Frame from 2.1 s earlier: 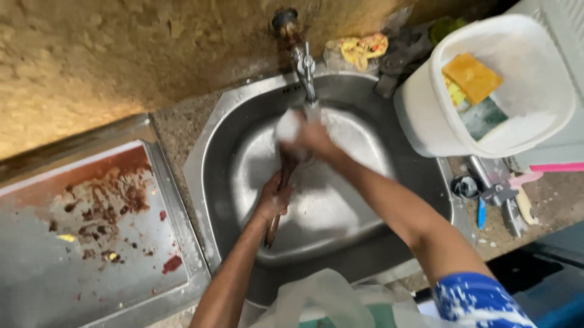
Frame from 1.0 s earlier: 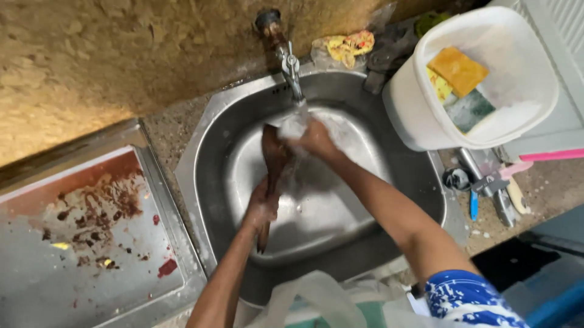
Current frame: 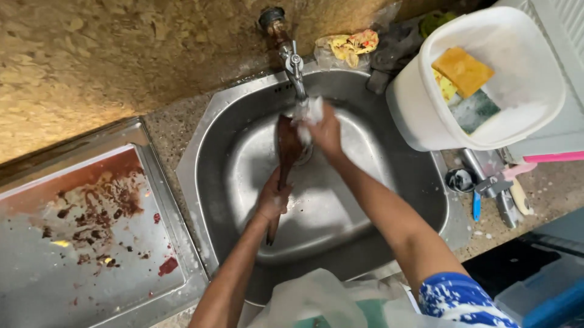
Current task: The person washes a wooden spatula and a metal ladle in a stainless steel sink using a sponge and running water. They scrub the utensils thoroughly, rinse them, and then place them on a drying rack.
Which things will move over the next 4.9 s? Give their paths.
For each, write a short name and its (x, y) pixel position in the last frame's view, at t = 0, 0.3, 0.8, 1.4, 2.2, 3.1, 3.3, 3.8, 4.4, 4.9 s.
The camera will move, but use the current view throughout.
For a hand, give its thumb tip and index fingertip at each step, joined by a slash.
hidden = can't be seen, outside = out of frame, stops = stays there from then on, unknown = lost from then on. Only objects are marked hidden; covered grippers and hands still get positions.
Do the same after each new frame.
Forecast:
dark wooden spatula: (284, 170) (282, 166) (280, 167) (280, 162) (275, 170) (277, 148) (279, 153) (276, 168) (273, 174) (263, 170)
white scrub brush: (308, 114) (308, 122) (299, 142) (322, 114) (277, 144) (317, 91) (297, 100) (282, 155) (283, 164) (290, 131)
left hand: (293, 186)/(286, 165) (291, 180)/(284, 159) (289, 181)/(285, 162) (280, 175)/(276, 159) (279, 172)/(283, 175) (284, 169)/(282, 148) (286, 163)/(275, 147) (287, 175)/(286, 165) (283, 183)/(275, 166) (279, 191)/(262, 166)
right hand: (294, 122)/(314, 107) (298, 135)/(319, 116) (293, 151)/(309, 126) (309, 113)/(324, 102) (280, 142)/(293, 120) (303, 104)/(321, 78) (285, 121)/(300, 97) (289, 144)/(296, 117) (291, 147)/(294, 122) (288, 147)/(294, 117)

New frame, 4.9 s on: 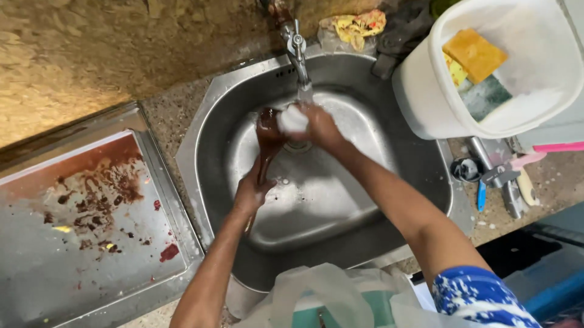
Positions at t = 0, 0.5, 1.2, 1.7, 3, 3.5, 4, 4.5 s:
dark wooden spatula: (265, 160) (281, 143) (292, 132) (301, 120) (301, 144) (297, 135) (299, 141) (279, 144)
white scrub brush: (292, 120) (310, 89) (304, 120) (297, 147) (324, 111) (327, 95) (307, 111) (298, 143)
left hand: (280, 182)/(264, 157) (276, 143)/(287, 149) (293, 129)/(301, 137) (292, 122)/(299, 135) (296, 137)/(305, 145) (292, 136)/(305, 141) (298, 137)/(300, 130) (278, 137)/(281, 135)
right hand: (290, 137)/(297, 106) (304, 100)/(315, 75) (304, 131)/(306, 104) (294, 156)/(295, 119) (307, 125)/(326, 102) (318, 102)/(338, 80) (300, 123)/(314, 98) (287, 158)/(298, 131)

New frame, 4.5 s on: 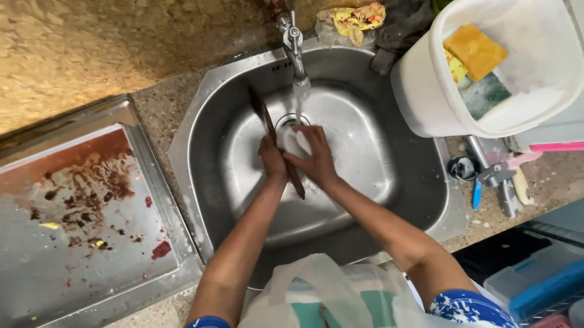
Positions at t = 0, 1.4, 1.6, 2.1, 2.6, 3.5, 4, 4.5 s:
dark wooden spatula: (275, 140) (284, 149) (292, 138) (295, 137) (288, 152) (294, 147) stops
white scrub brush: (294, 141) (320, 174) (320, 174) (320, 174) (320, 174) (284, 107) (280, 100) (279, 100)
left hand: (274, 133)/(277, 132) (285, 150)/(288, 159) (301, 145)/(299, 142) (299, 144)/(296, 141) (307, 140)/(305, 130) (297, 139)/(295, 122) (304, 140)/(299, 120) (301, 149)/(297, 128)
right hand: (283, 156)/(294, 129) (294, 99)/(301, 97) (304, 84)/(304, 91) (311, 112)/(310, 99) (306, 121)/(301, 102) (283, 124)/(303, 86) (279, 114)/(303, 77) (271, 111)/(300, 78)

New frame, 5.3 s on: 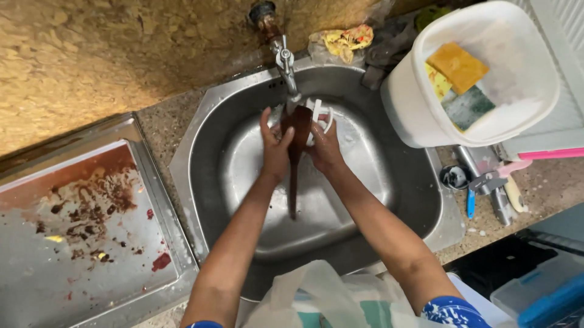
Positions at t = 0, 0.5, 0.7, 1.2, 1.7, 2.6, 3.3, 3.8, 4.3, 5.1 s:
dark wooden spatula: (295, 151) (289, 144) (311, 159) (318, 166) (320, 173) (313, 162) (301, 152) (322, 144) (324, 149) (328, 154)
white scrub brush: (318, 119) (288, 116) (303, 113) (297, 111) (294, 115) (309, 96) (332, 108) (329, 172) stops
left hand: (293, 127)/(273, 110) (266, 109)/(285, 100) (273, 114)/(294, 113) (283, 118)/(299, 120) (291, 123)/(303, 127) (288, 117)/(299, 118) (275, 99)/(300, 111) (288, 77)/(309, 90) (304, 102)/(308, 94) (294, 122)/(294, 108)
right hand: (308, 120)/(319, 117) (276, 129)/(303, 98) (298, 121)/(304, 104) (282, 123)/(309, 97) (283, 125)/(310, 99) (290, 113)/(325, 90) (320, 121)/(343, 99) (322, 167)/(321, 154) (327, 171)/(325, 159) (327, 174)/(326, 161)

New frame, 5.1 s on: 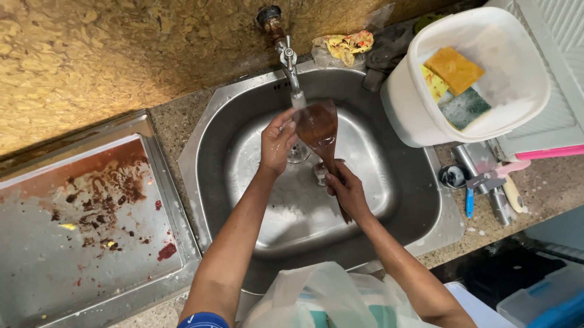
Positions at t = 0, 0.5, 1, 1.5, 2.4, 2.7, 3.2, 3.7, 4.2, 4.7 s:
dark wooden spatula: (327, 155) (292, 164) (276, 182) (295, 173) (312, 176) (306, 179) (299, 172) (300, 164) (320, 154) (317, 165)
yellow and green sponge: (434, 84) (434, 84) (419, 83) (473, 51) (339, 109) (328, 107) (311, 117) (309, 147) (346, 88) (369, 78)
left hand: (294, 124)/(294, 110) (300, 169)/(301, 168) (285, 186)/(282, 182) (305, 183)/(297, 171) (332, 164)/(329, 147) (324, 175)/(322, 160) (319, 176)/(317, 168) (294, 141)/(308, 149) (325, 159)/(324, 147) (318, 162)/(328, 153)
right hand: (325, 174)/(324, 161) (413, 103)/(401, 102) (426, 100)/(414, 66) (459, 71)/(473, 44) (318, 135)/(339, 106) (325, 120)/(332, 100) (302, 137)/(313, 113) (304, 155)/(313, 129) (322, 103)/(354, 80) (341, 97)/(382, 66)

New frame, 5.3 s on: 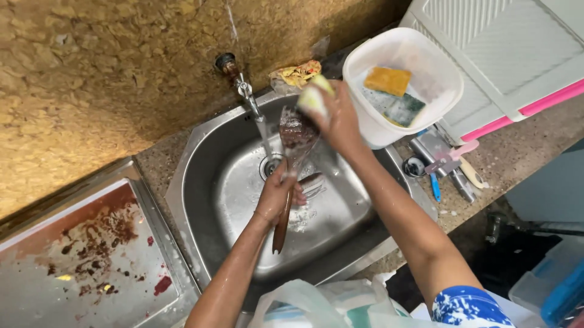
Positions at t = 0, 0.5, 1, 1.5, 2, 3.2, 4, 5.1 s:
dark wooden spatula: (290, 171) (286, 188) (285, 190) (277, 189) (277, 174) (283, 169) (247, 147) (277, 161)
yellow and green sponge: (315, 97) (293, 124) (302, 140) (277, 144) (299, 110) (289, 134) (278, 165) (273, 161)
left hand: (295, 175)/(291, 161) (292, 191)/(286, 172) (291, 196)/(282, 176) (287, 196)/(280, 175) (278, 188)/(275, 184) (283, 166)/(276, 162) (203, 131)/(196, 115) (239, 160)/(223, 168)
right hand: (307, 109)/(314, 87) (292, 143)/(289, 124) (300, 158)/(296, 135) (279, 155)/(278, 137) (295, 127)/(297, 100) (272, 134)/(293, 110) (271, 184)/(272, 150) (269, 164)/(257, 158)

